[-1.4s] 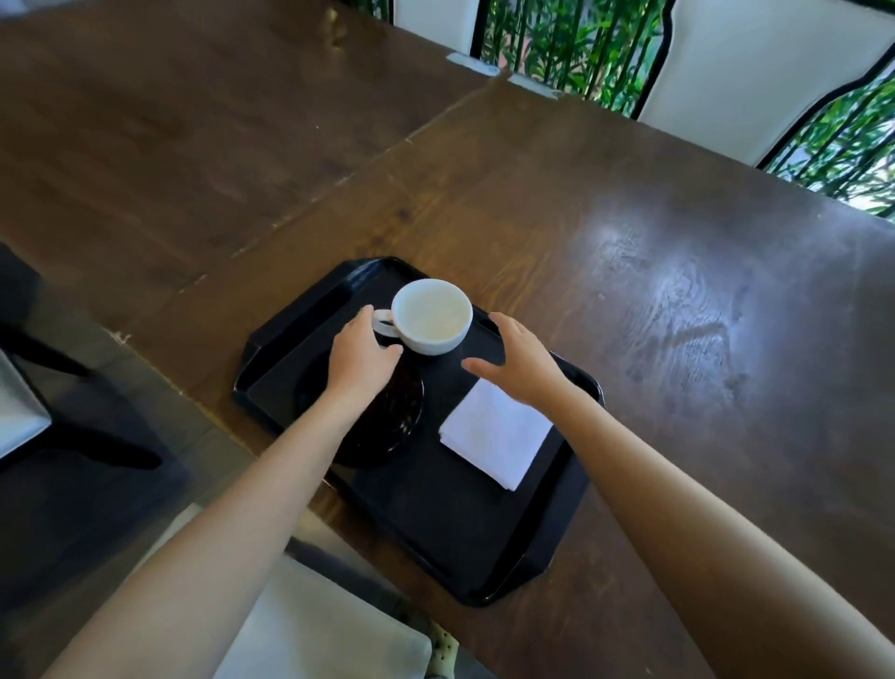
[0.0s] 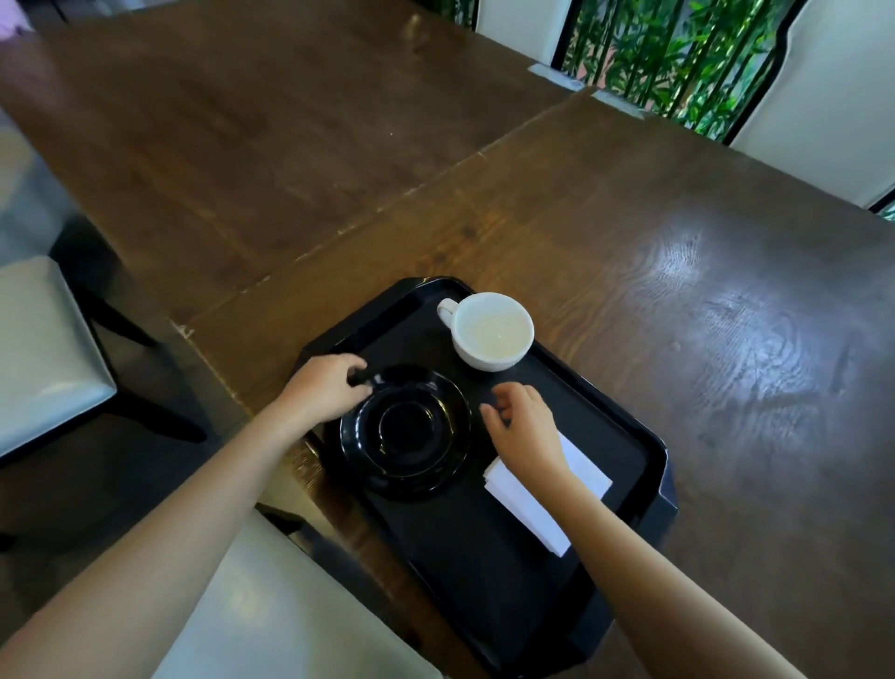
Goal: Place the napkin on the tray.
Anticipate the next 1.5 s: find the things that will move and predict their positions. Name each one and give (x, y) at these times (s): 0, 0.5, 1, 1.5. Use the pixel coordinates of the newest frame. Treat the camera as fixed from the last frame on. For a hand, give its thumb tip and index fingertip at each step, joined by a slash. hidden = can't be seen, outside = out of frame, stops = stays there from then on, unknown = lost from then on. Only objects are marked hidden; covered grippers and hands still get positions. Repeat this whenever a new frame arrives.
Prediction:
left hand: (369, 385)/(366, 359) (341, 397)/(354, 376) (441, 360)/(422, 310) (462, 344)/(460, 316)
right hand: (483, 403)/(494, 385) (457, 420)/(464, 400) (497, 370)/(542, 330) (491, 362)/(527, 324)

